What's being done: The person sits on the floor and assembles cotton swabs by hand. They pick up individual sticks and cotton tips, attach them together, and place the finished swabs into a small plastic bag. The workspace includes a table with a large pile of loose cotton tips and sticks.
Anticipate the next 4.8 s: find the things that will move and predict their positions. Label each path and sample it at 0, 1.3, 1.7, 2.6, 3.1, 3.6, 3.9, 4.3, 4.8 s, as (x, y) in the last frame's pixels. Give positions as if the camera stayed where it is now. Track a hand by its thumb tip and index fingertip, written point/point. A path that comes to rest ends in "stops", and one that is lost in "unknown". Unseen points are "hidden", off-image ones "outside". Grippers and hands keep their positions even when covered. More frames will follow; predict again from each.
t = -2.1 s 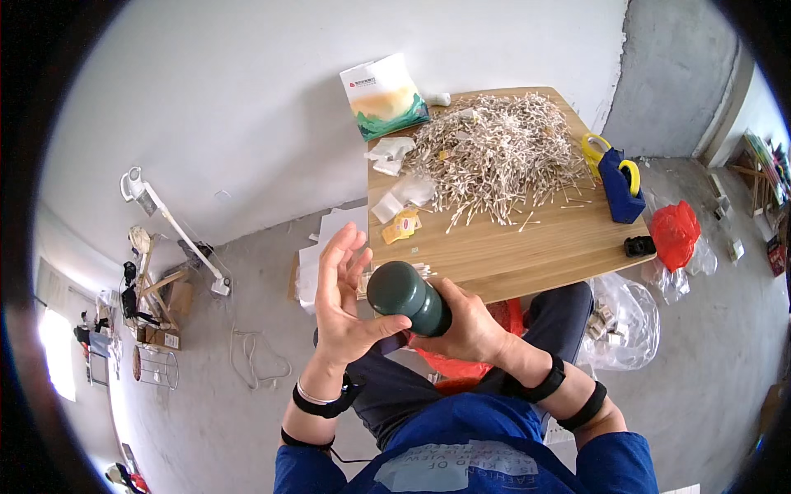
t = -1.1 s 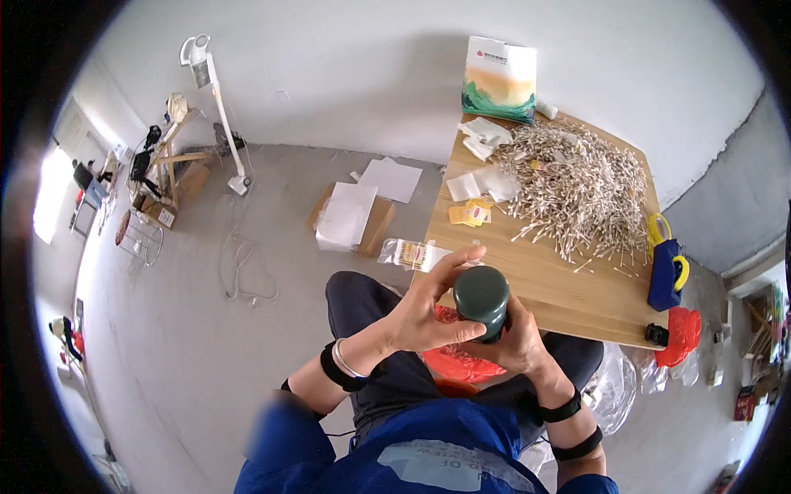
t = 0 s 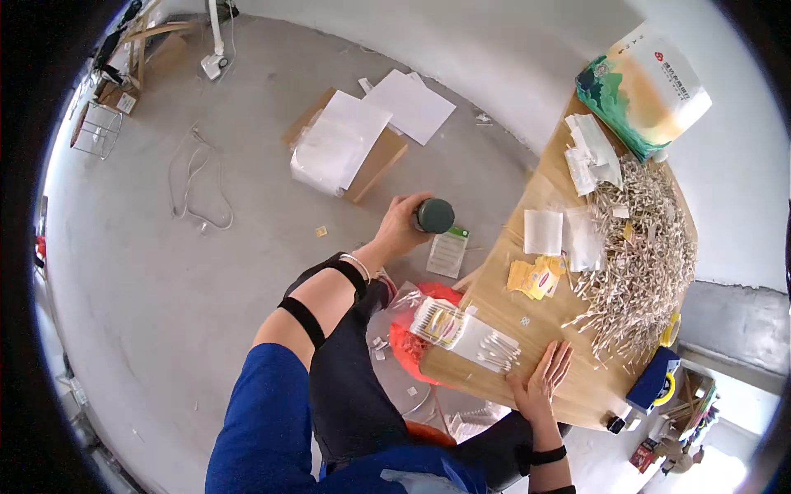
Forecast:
dark green bottle: (433, 215) (468, 271) hidden hidden hidden hidden hidden hidden hidden
left hand: (433, 232)/(433, 198) (456, 273)/(468, 253) (421, 216)/(425, 198) (459, 416)/(465, 404) (456, 427)/(462, 416) (460, 437)/(467, 427) (461, 434)/(468, 424) (459, 380)/(471, 367) (470, 362)/(487, 337)
right hand: (506, 373)/(557, 341) (496, 392)/(551, 357) (495, 375)/(547, 344) unknown

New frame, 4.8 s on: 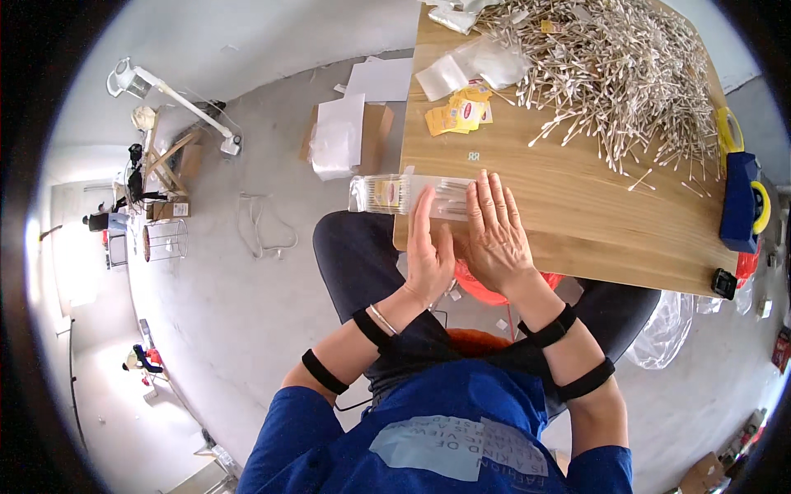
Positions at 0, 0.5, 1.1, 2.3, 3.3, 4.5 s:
left hand: (442, 225)/(433, 188) (438, 199)/(436, 170) (433, 192)/(434, 166) (453, 197)/(449, 177) (447, 197)/(444, 176) (434, 198)/(431, 171)
right hand: (457, 233)/(476, 183) (449, 243)/(467, 194) (454, 238)/(469, 189) (514, 195)/(516, 184) (506, 195)/(507, 190) (478, 208)/(468, 176)

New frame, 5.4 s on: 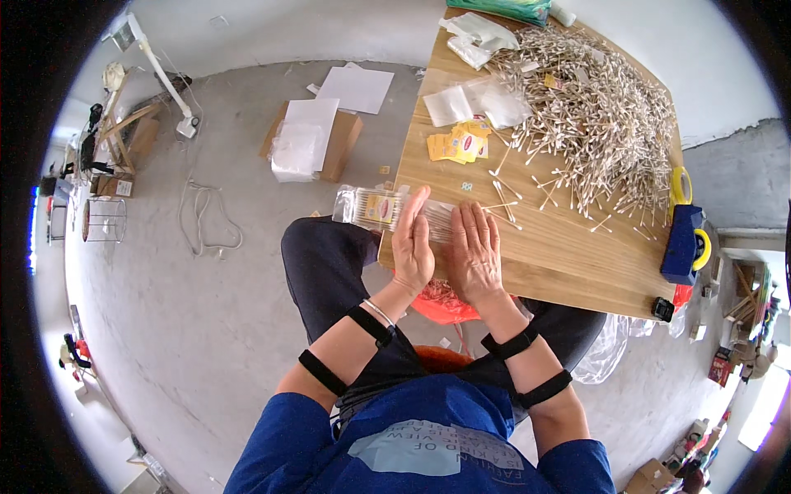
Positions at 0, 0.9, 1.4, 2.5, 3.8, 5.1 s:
right hand: (446, 247)/(459, 209) (437, 249)/(464, 204) (430, 250)/(460, 209) (479, 225)/(481, 202) (451, 231)/(452, 208) (433, 257)/(458, 214)

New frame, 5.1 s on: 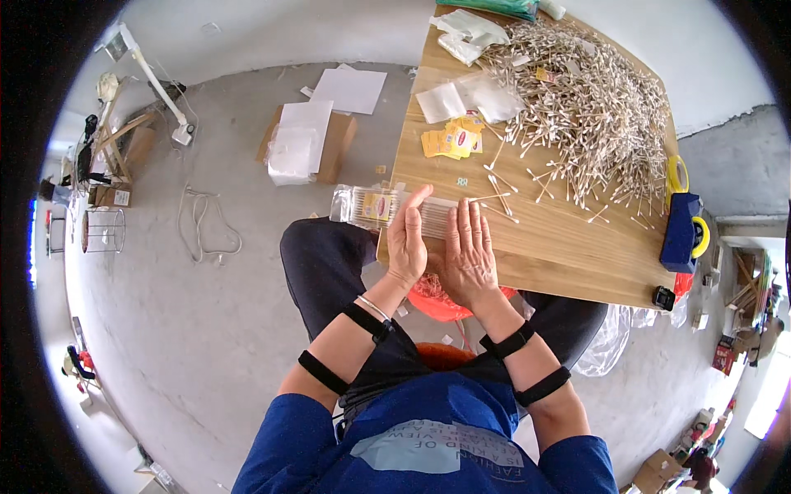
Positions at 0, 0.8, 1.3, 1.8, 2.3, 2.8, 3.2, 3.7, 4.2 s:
left hand: (411, 208)/(424, 190) (434, 271)/(432, 235) (445, 268)/(433, 229) (446, 267)/(432, 227) (443, 255)/(431, 220) (444, 250)/(432, 215) (445, 249)/(435, 214) (444, 248)/(431, 215) (436, 260)/(429, 232)

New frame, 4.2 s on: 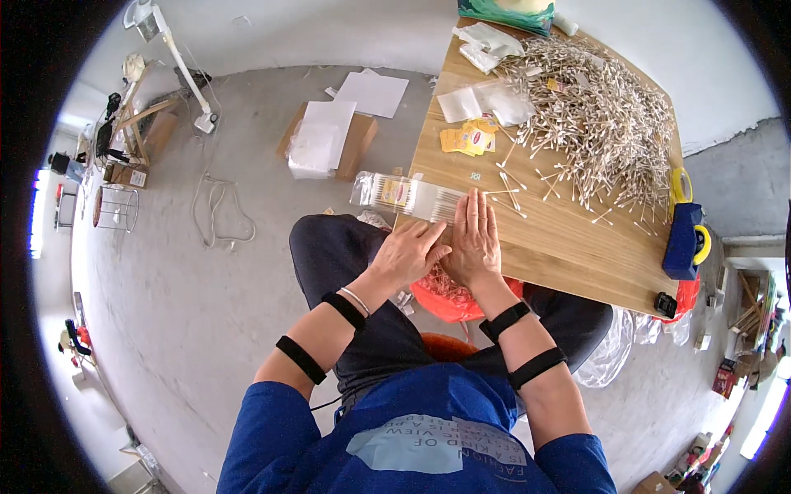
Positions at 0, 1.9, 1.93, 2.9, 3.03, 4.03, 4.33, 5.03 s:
left hand: (447, 249)/(442, 222) (443, 226)/(446, 197) (443, 226)/(445, 196) (484, 190)/(477, 187) (478, 183)/(471, 183) (436, 198)/(432, 174) (434, 192)/(443, 177) (435, 190)/(441, 177)
right hand: (443, 237)/(467, 196) (441, 234)/(464, 198) (441, 234)/(464, 198) (426, 239)/(454, 202) stops

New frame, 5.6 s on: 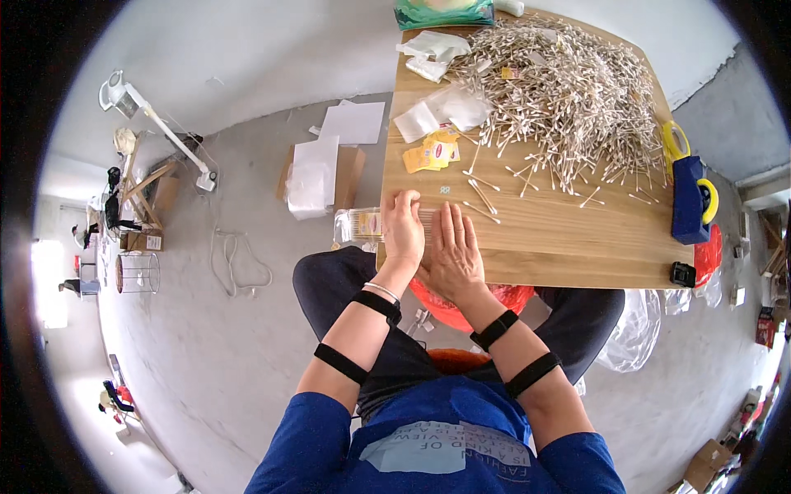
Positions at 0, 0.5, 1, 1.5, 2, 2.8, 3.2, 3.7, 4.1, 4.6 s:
small clear plastic bag with yellow label: (361, 225) (361, 225) (361, 225) (361, 225) (361, 225) (368, 224) (382, 228) stops
bunch of cotton swabs: (428, 226) (424, 227) (423, 227) (421, 226) (418, 227) (405, 226) (402, 227) (398, 228) (401, 226) (383, 226)
white card: (408, 224) (408, 224) (408, 224) (408, 224) (408, 224) (405, 224) (441, 225) (445, 229) stops
left hand: (413, 205)/(415, 194) (405, 217)/(409, 196) (403, 216)/(414, 199) (400, 215)/(414, 200) (393, 216)/(411, 199) (352, 206)/(347, 191) (359, 208)/(367, 200) (361, 209)/(370, 200) (342, 205)/(361, 191) (353, 207)/(371, 195)

